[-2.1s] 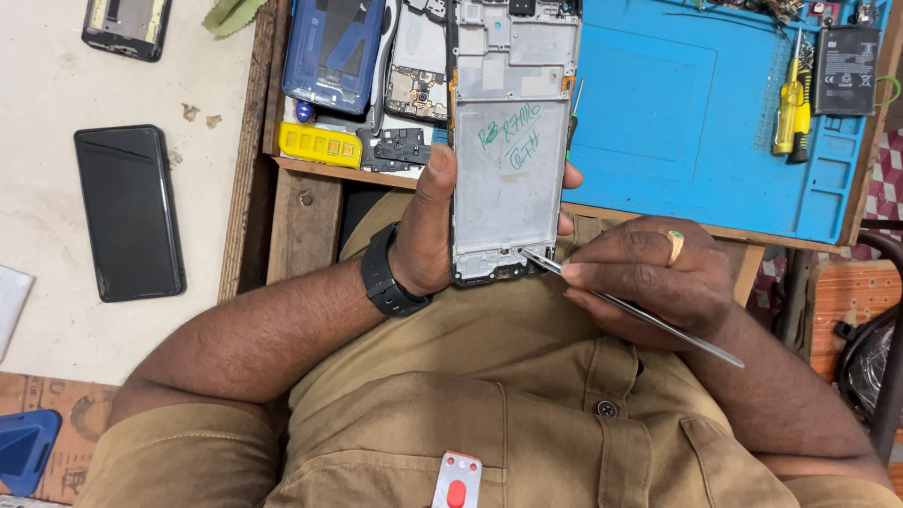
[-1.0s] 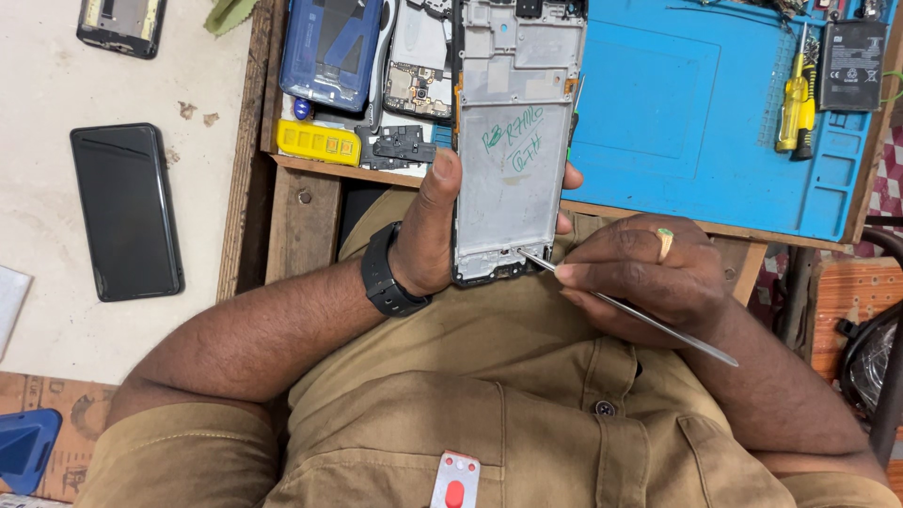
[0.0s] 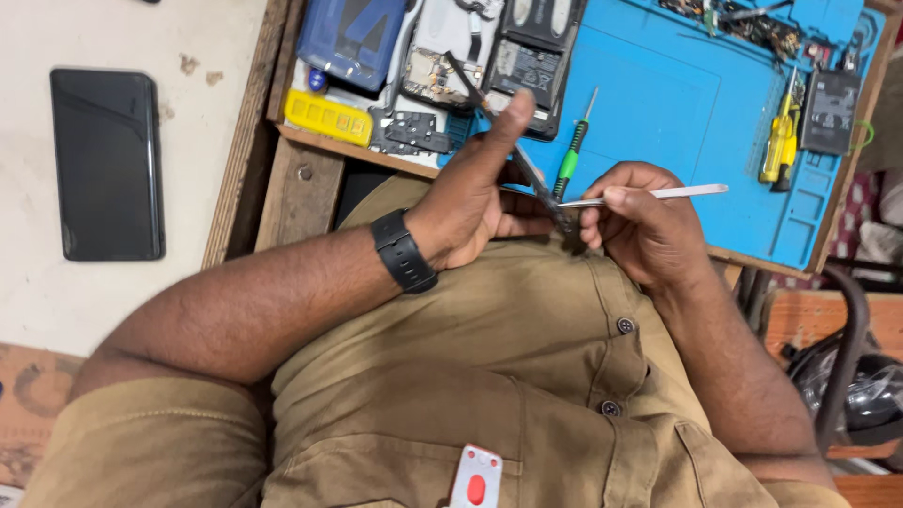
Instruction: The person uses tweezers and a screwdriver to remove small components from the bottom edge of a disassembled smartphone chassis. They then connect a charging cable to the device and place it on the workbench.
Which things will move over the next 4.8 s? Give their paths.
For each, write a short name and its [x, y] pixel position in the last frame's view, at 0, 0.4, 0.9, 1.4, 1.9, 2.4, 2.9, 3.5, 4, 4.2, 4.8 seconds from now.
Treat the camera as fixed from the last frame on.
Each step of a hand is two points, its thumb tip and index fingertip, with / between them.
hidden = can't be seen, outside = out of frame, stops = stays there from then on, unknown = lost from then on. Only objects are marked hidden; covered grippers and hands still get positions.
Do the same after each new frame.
gray smartphone chassis with black screen: [511, 147] [519, 108] [519, 120] [516, 123] [508, 132] [499, 132] [493, 136] [497, 144] [509, 139] [525, 161] [562, 200]
metal tweezers: [642, 196] [652, 223] [678, 314] [693, 295] [669, 329] [663, 315] [650, 313] [657, 337] [668, 318] [667, 311] [667, 301]
small orange flex cable: [592, 60] [584, 50] [572, 35] [563, 40] [558, 48] [550, 46] [547, 52] [552, 66] [572, 69] [594, 101] [629, 167]
left hand: [515, 105]/[556, 153] [520, 117]/[567, 142] [468, 177]/[573, 102] [478, 167]/[573, 110] [489, 203]/[556, 101] [476, 182]/[549, 83] [467, 186]/[538, 82] [462, 206]/[540, 91] [467, 191]/[554, 91] [477, 200]/[561, 109] [479, 214]/[586, 196]
right hand: [614, 192]/[601, 198] [623, 216]/[614, 208] [622, 282]/[642, 257] [640, 264]/[651, 250] [620, 289]/[632, 278] [608, 274]/[633, 263] [603, 274]/[614, 263] [596, 301]/[616, 290] [609, 287]/[631, 268] [611, 282]/[635, 265] [619, 273]/[642, 259]

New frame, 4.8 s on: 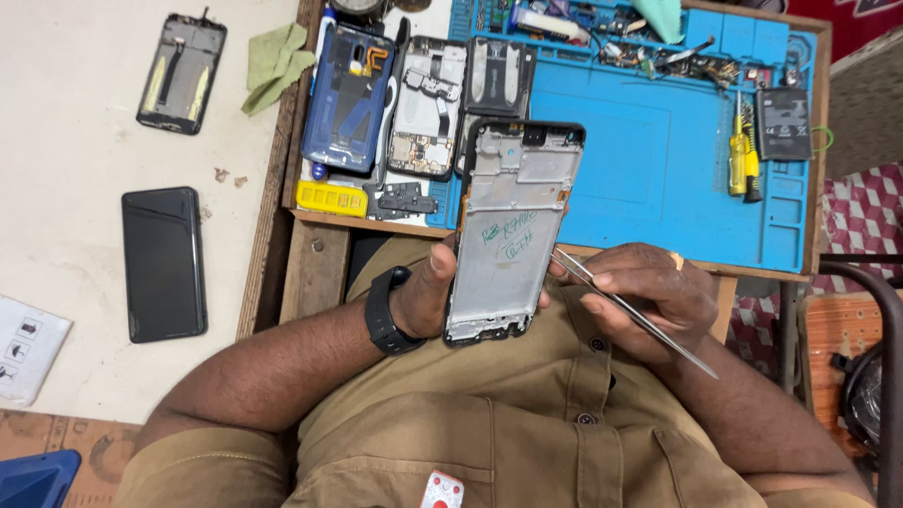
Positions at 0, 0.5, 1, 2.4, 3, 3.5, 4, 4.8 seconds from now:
gray smartphone chassis with black screen: [512, 233] [518, 240] [517, 247] [521, 254] [515, 249] [520, 250] stops
metal tweezers: [635, 313] [653, 300] [708, 300] [690, 269] [687, 270] [688, 271] [697, 284] [692, 279]
small orange flex cable: [563, 196] [570, 207] [580, 222] [581, 245] [573, 237] [579, 237] stops
left hand: [429, 250]/[545, 228] [441, 264]/[550, 235] [450, 235]/[557, 243] [464, 233]/[554, 256] [450, 230]/[557, 250] [465, 234]/[552, 240] [469, 250]/[556, 242] [467, 253]/[561, 254]
right hand: [588, 293]/[602, 276] [609, 269]/[627, 249] [649, 272]/[661, 253] [685, 250]/[640, 267] [681, 251]/[636, 264] [684, 253]/[643, 268] [699, 274]/[655, 272] [657, 270]/[641, 255]

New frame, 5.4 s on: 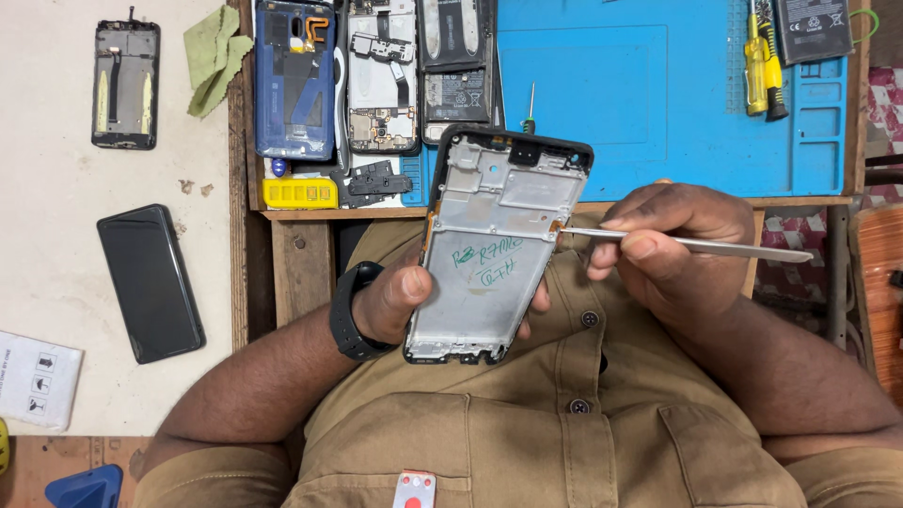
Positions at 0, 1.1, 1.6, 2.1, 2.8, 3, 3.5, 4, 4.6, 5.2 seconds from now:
gray smartphone chassis with black screen: [490, 247] [481, 230] [461, 203] [455, 203] [429, 189] [428, 190] [422, 189] [408, 179] [405, 180] [458, 203]
metal tweezers: [686, 244] [676, 239] [685, 233] [687, 219] [712, 7] outside [679, 94] hidden hidden [793, 277]
small orange flex cable: [557, 226] [551, 242] [562, 247] [561, 214] hidden hidden hidden hidden hidden hidden
left hand: [413, 273]/[539, 239] [410, 224]/[528, 202] [392, 187]/[503, 166] [381, 193]/[497, 158] [360, 189]/[463, 138] [354, 186]/[471, 142] [352, 184]/[454, 129] [341, 187]/[439, 126] [329, 189]/[418, 125] [385, 226]/[512, 166]
right hand: [641, 243]/[620, 236] [640, 237]/[623, 249] [655, 228]/[632, 247] [647, 206]/[634, 233] outside outside [665, 57]/[635, 47] [827, 264]/[710, 267] [839, 313]/[701, 299] outside/[712, 271]

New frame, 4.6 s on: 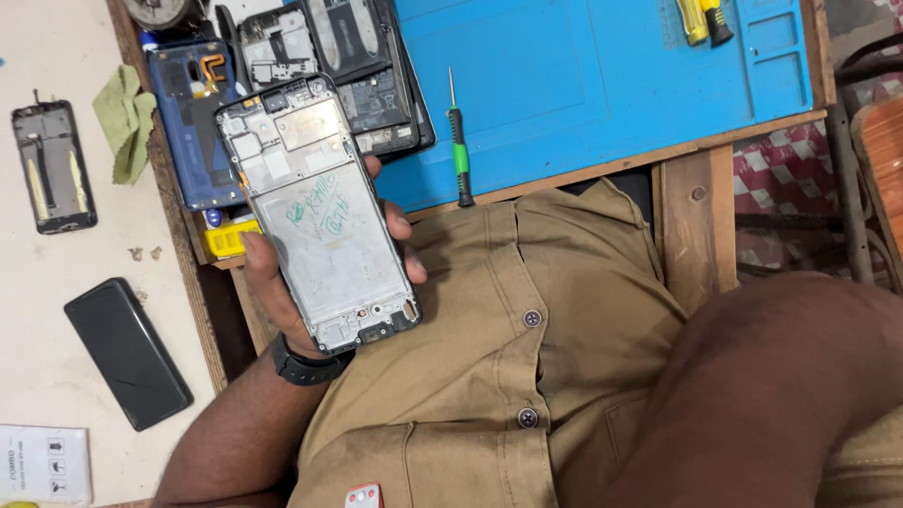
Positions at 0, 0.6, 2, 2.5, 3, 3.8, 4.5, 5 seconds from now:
gray smartphone chassis with black screen: [322, 214] [373, 231] [431, 258] [437, 263] [441, 261] [435, 246] [384, 220] [381, 219]
metal tweezers: hidden [685, 279] [489, 294] [473, 280] [477, 273] [483, 303] [494, 359] [496, 347]
left hand: [236, 240]/[330, 155] [292, 270]/[431, 181] [350, 312]/[485, 248] [366, 315]/[491, 249] [366, 312]/[495, 248] [353, 285]/[491, 240] [305, 260]/[437, 196] [308, 268]/[435, 195]
right hand: [756, 297]/[627, 295] [813, 262]/[631, 266] [492, 244]/[494, 209] [484, 222]/[482, 192] [482, 212]/[475, 176] [494, 252]/[477, 223] [500, 321]/[485, 305] [503, 325]/[486, 303]

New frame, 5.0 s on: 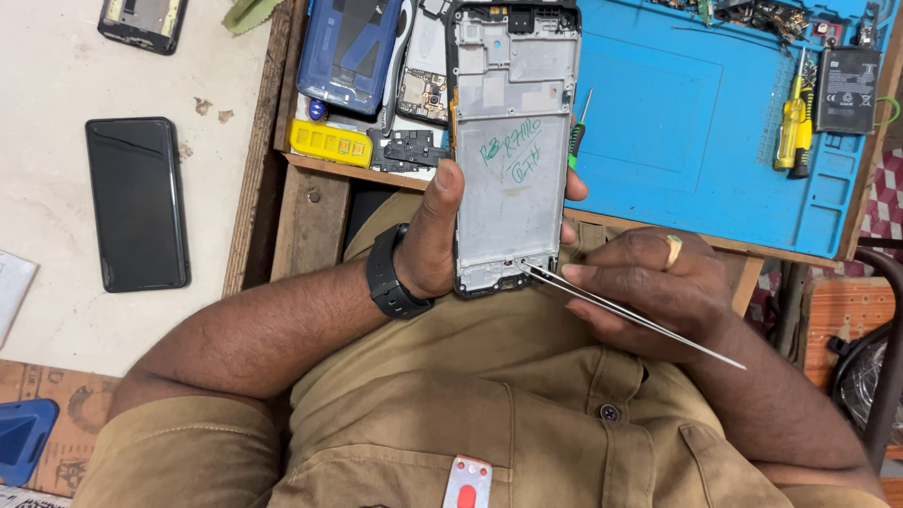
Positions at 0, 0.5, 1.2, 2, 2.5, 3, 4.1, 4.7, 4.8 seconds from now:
gray smartphone chassis with black screen: [512, 150] [503, 147] [502, 131] [474, 137] [476, 130] [480, 128] [481, 131] [490, 122] [496, 114]
metal tweezers: [636, 317] [625, 323] [707, 156] [676, 109] stops
green and black screwdriver: [574, 144] [574, 144] [574, 144] [606, 155] [747, 185] [731, 180] [727, 174] [756, 183] [769, 185]
left hand: [434, 168]/[555, 149] [433, 175]/[547, 135] [425, 149]/[546, 121] [400, 143]/[524, 95] [403, 137]/[526, 93] [418, 141]/[515, 79] [411, 135]/[527, 100] [429, 130]/[529, 88] [440, 122]/[542, 87]
right hand: [568, 299]/[572, 273] [557, 287]/[564, 277] [685, 137]/[680, 117] [598, 175]/[583, 157] [707, 193]/[791, 151] [685, 187]/[761, 143] [670, 177]/[745, 141] [666, 171]/[733, 135] [672, 167]/[741, 133]

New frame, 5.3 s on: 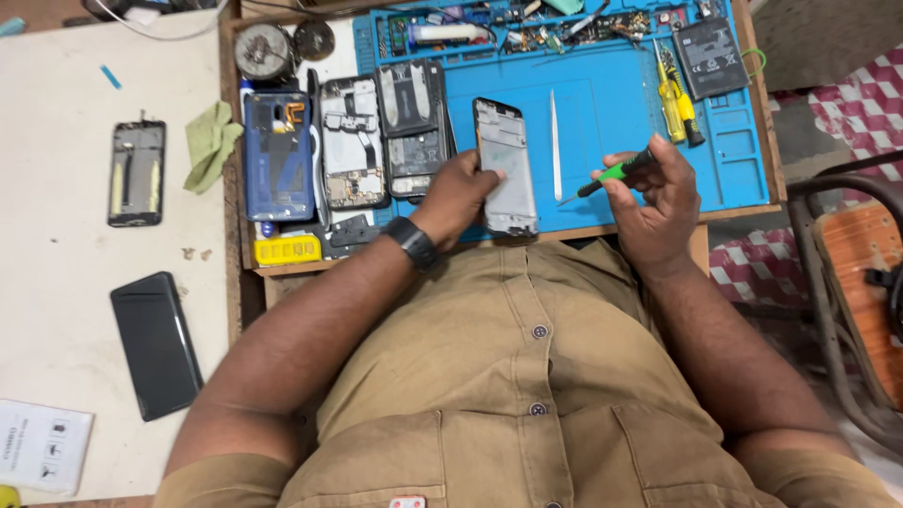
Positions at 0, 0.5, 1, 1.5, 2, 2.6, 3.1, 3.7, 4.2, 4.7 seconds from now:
gray smartphone chassis with black screen: [505, 167] [502, 169] [454, 202] [468, 223] [524, 223] [522, 248] [493, 247] [480, 250] stops
green and black screwdriver: [610, 175] [629, 170] [628, 174] [619, 182] [620, 182] [620, 193] [615, 199] stops
left hand: [502, 172]/[508, 160] [491, 183]/[484, 147] [400, 159]/[515, 183] [390, 194]/[537, 210] [538, 287]/[494, 169] [548, 310]/[474, 184] [453, 237]/[501, 198] [442, 242]/[474, 179] [441, 243]/[461, 171] [447, 253]/[462, 179]
right hand: [610, 184]/[655, 142] [635, 169]/[684, 131] [634, 173]/[677, 135] [627, 179]/[668, 138] [627, 181]/[665, 134] [628, 190]/[664, 150] [622, 195]/[657, 157] [620, 194]/[654, 158] stops

